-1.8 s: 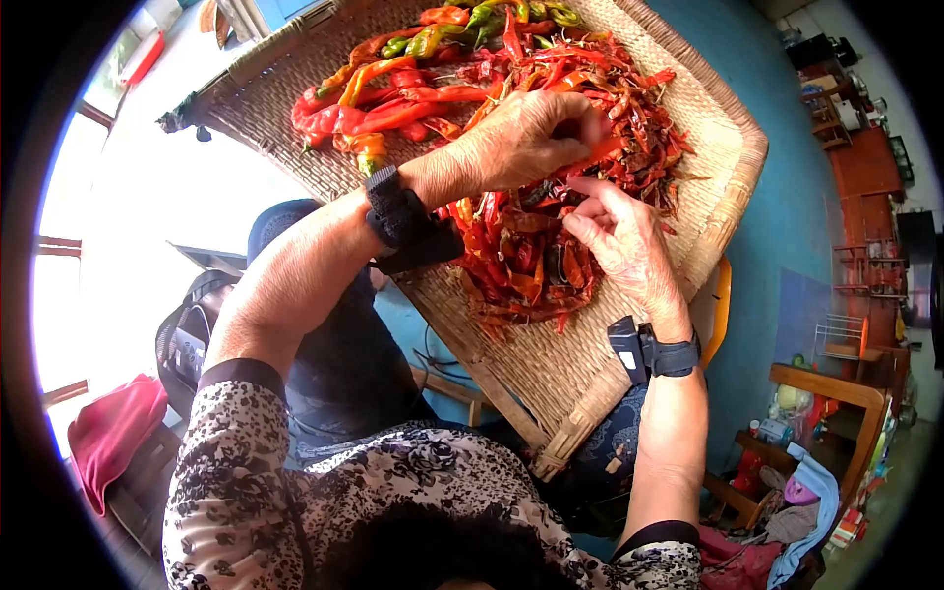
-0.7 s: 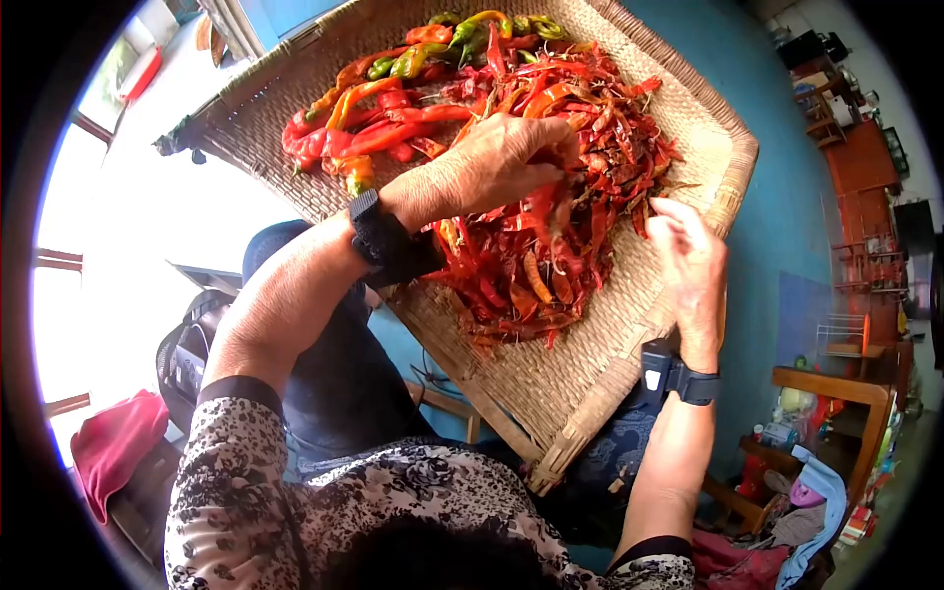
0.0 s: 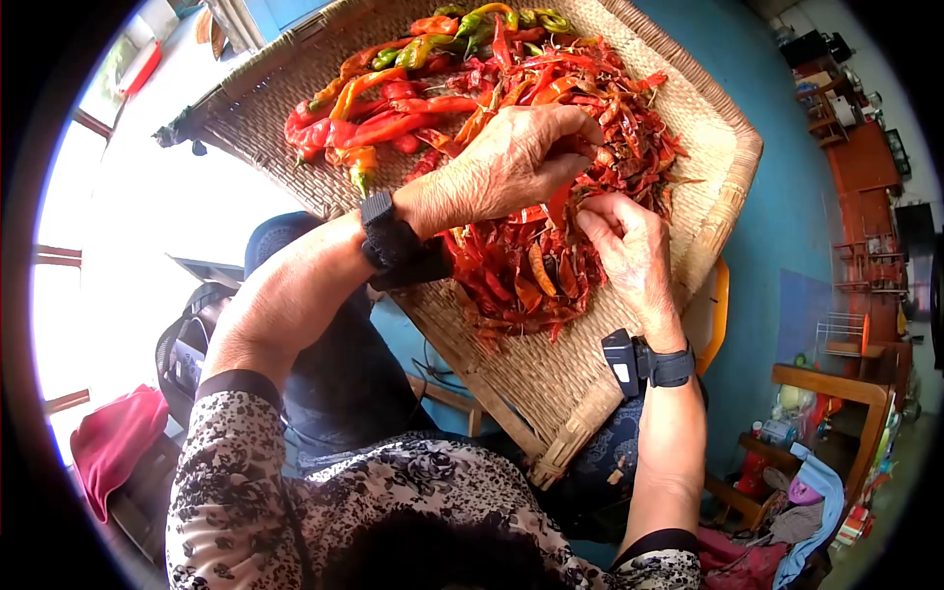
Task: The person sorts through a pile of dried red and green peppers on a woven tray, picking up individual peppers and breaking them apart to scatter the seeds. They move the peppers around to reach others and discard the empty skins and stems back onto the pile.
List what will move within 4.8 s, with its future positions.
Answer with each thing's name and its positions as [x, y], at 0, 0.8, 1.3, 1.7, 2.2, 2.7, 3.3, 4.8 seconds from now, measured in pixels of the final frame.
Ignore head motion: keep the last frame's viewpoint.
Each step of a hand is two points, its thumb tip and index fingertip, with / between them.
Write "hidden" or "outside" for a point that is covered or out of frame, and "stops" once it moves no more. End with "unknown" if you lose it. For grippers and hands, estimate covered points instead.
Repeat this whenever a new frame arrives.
long orange-red pepper: [562, 195] [699, 193] hidden hidden hidden hidden hidden hidden
left hand: [583, 155]/[594, 136] [558, 228]/[580, 206] [538, 225]/[549, 209] [530, 214]/[531, 205] [538, 169]/[536, 163] [595, 210]/[586, 204] [549, 257]/[539, 233] [595, 173]/[593, 166]
right hand: [583, 210]/[586, 205] [704, 191]/[680, 181] [732, 258]/[738, 258] [616, 237]/[619, 226] [746, 245]/[751, 257] [592, 217]/[597, 211] [749, 250]/[764, 242] [569, 196]/[573, 188]

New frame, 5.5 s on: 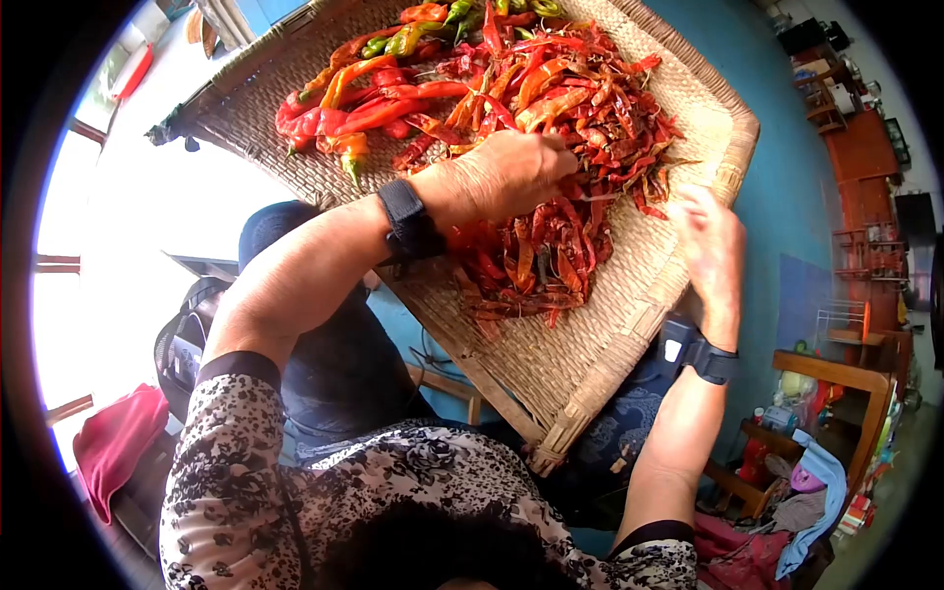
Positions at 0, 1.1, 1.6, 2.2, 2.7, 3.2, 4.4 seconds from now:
dried red pepper: hidden hidden hidden hidden [578, 159] [602, 194] hidden
left hand: [553, 183]/[561, 170] [581, 173]/[583, 169] [582, 228]/[579, 215] [553, 240]/[564, 233] [564, 184]/[569, 165] [576, 216]/[568, 205] [572, 183]/[579, 166]
right hand: [671, 200]/[680, 180] [752, 239]/[767, 231] [602, 184]/[603, 173] [675, 195]/[682, 179] [575, 178]/[580, 163] [581, 192]/[586, 194] [590, 230]/[585, 201]

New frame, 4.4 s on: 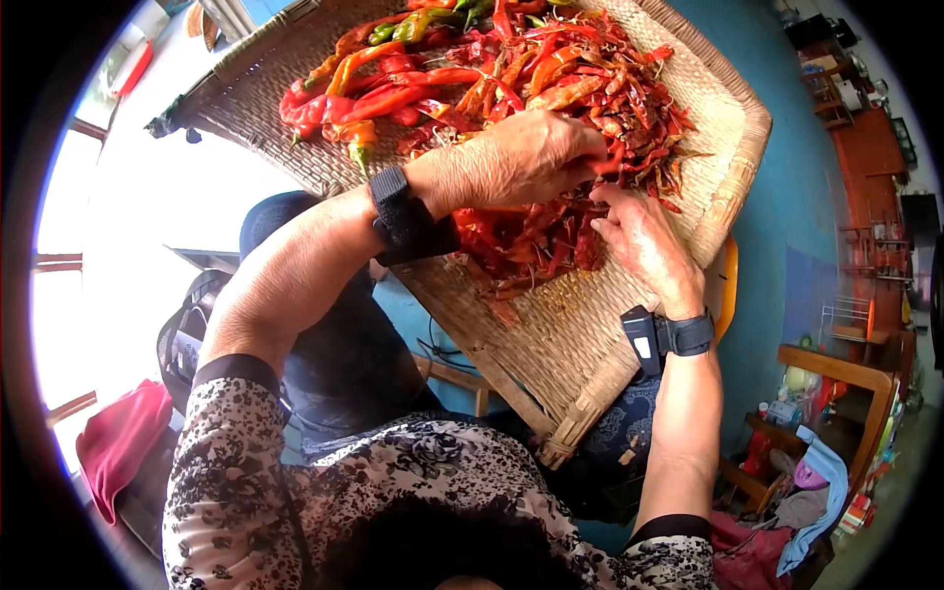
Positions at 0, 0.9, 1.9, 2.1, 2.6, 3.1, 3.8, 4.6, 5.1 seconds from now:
small red pepper: hidden hidden [604, 205] [595, 207] [762, 201] hidden hidden hidden hidden
left hand: [588, 173]/[594, 156] [600, 195]/[614, 178] [566, 234]/[572, 226] [568, 203]/[574, 194] [576, 174]/[577, 166] [589, 187]/[594, 175] [585, 185]/[594, 175] [585, 224]/[605, 207] [565, 257]/[580, 244]
right hand: [603, 221]/[599, 191] [637, 191]/[646, 165] [623, 212]/[604, 190] [615, 199]/[601, 189] [754, 195]/[755, 192] [607, 199]/[611, 178] [768, 232]/[780, 225] [734, 188]/[734, 172] [660, 215]/[658, 188]

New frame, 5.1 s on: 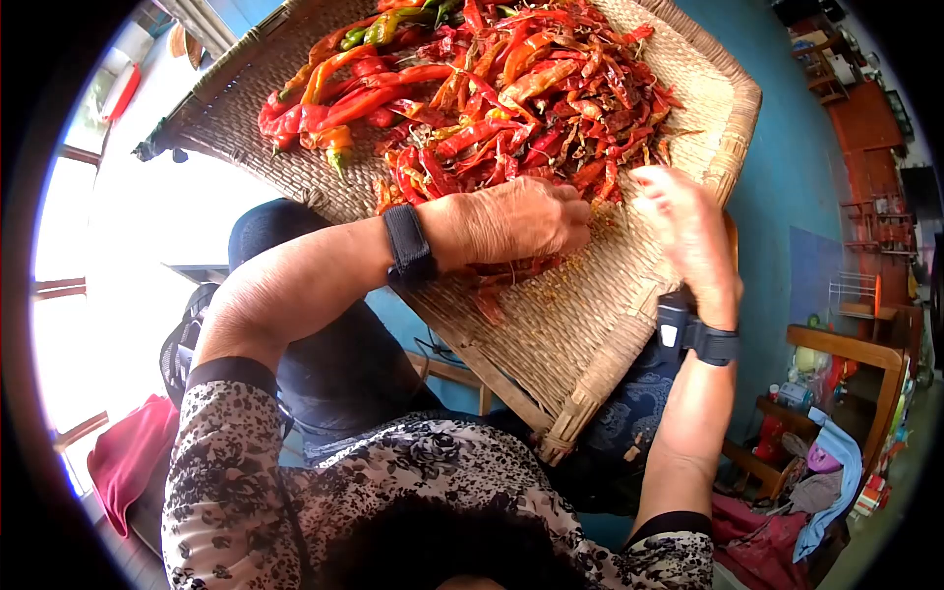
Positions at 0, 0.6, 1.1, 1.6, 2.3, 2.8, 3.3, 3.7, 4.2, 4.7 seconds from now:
small orange pepper: hidden hidden [604, 204] [760, 194] hidden hidden hidden hidden hidden hidden
bright red pepper: hidden hidden hidden hidden hidden hidden [600, 174] [759, 200] hidden hidden
left hand: [549, 247]/[563, 232] [519, 192]/[529, 181] [539, 241]/[556, 236] [532, 239]/[545, 227] [518, 224]/[528, 221] [555, 160]/[556, 155] [583, 172]/[581, 166] [521, 211]/[540, 168] [529, 178]/[541, 155] [562, 145]/[574, 125]
right hand: [645, 196]/[641, 168] [586, 213]/[588, 183] [614, 205]/[598, 169] [768, 203]/[777, 190] [570, 182]/[576, 168] [763, 191]/[768, 188] [577, 182]/[593, 176] [756, 191]/[766, 186] [610, 172]/[610, 146] [584, 169]/[589, 137]

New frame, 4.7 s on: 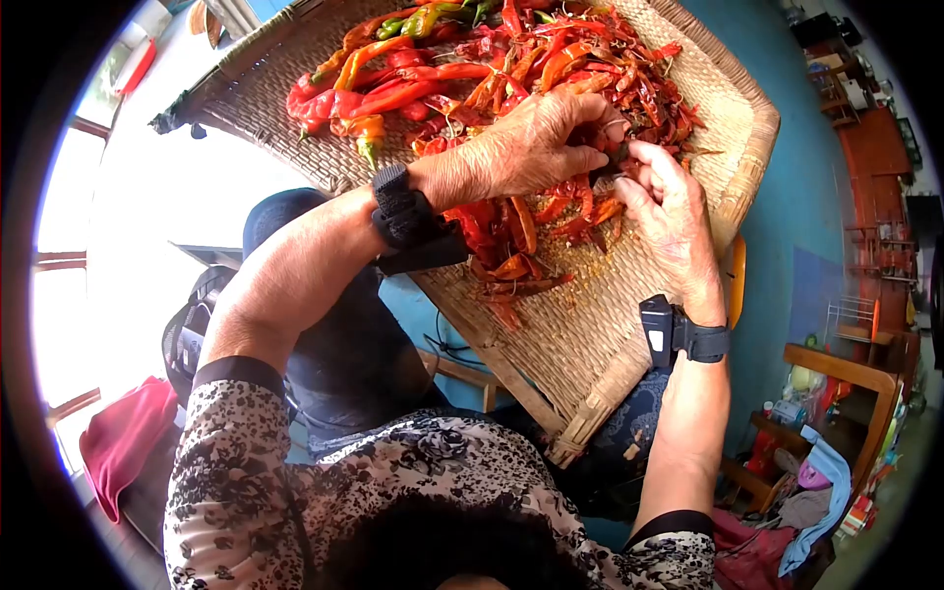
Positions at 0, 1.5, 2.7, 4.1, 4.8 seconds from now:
left hand: [602, 158]/[614, 140] [564, 195]/[586, 184] [568, 179]/[580, 174] [559, 226]/[570, 219] [578, 178]/[583, 167]
right hand: [618, 182]/[624, 151] [766, 232]/[786, 216] [760, 233]/[768, 228] [668, 203]/[668, 188] [629, 235]/[630, 226]

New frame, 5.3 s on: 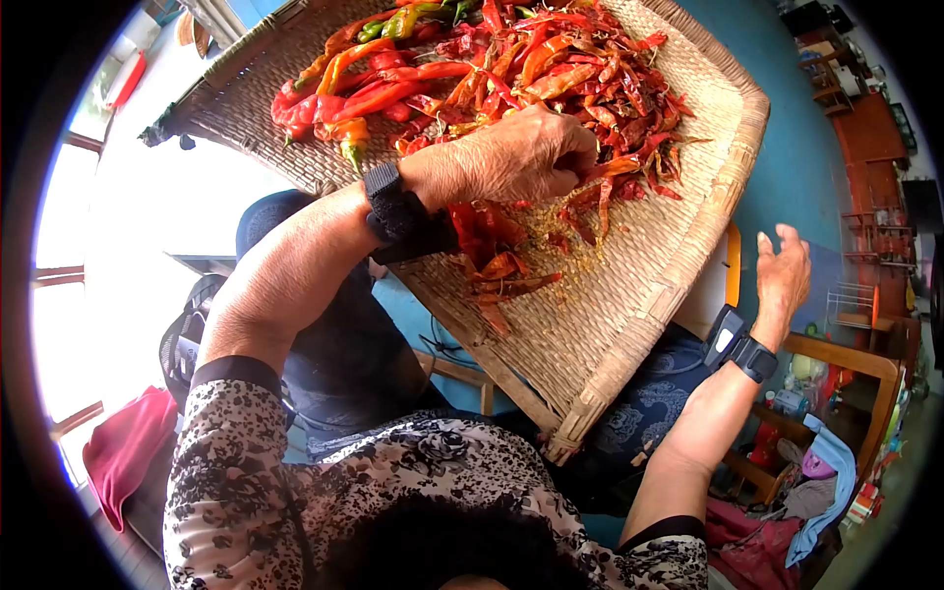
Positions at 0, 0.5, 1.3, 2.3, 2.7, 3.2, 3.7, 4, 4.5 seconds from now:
broad orange-red pepper: [614, 168] [610, 169] [621, 108] [592, 80] [608, 142] hidden hidden hidden hidden
curved red pepper: hidden hidden hidden hidden hidden [606, 175] [696, 131] [745, 229] hidden
left hand: [568, 177]/[575, 165] [565, 176]/[577, 164] [601, 145]/[597, 142] [587, 111]/[579, 114] [595, 173]/[596, 168] [585, 172]/[589, 175] [590, 148]/[582, 125] [484, 313]/[546, 240] [555, 169]/[558, 148]
right hand: [769, 233]/[780, 229] [590, 205]/[593, 192] [781, 204]/[790, 191] [786, 208]/[795, 205] [608, 155]/[612, 143] [587, 184]/[598, 150] [731, 151]/[734, 139] [761, 209]/[774, 196] [580, 164]/[582, 132]

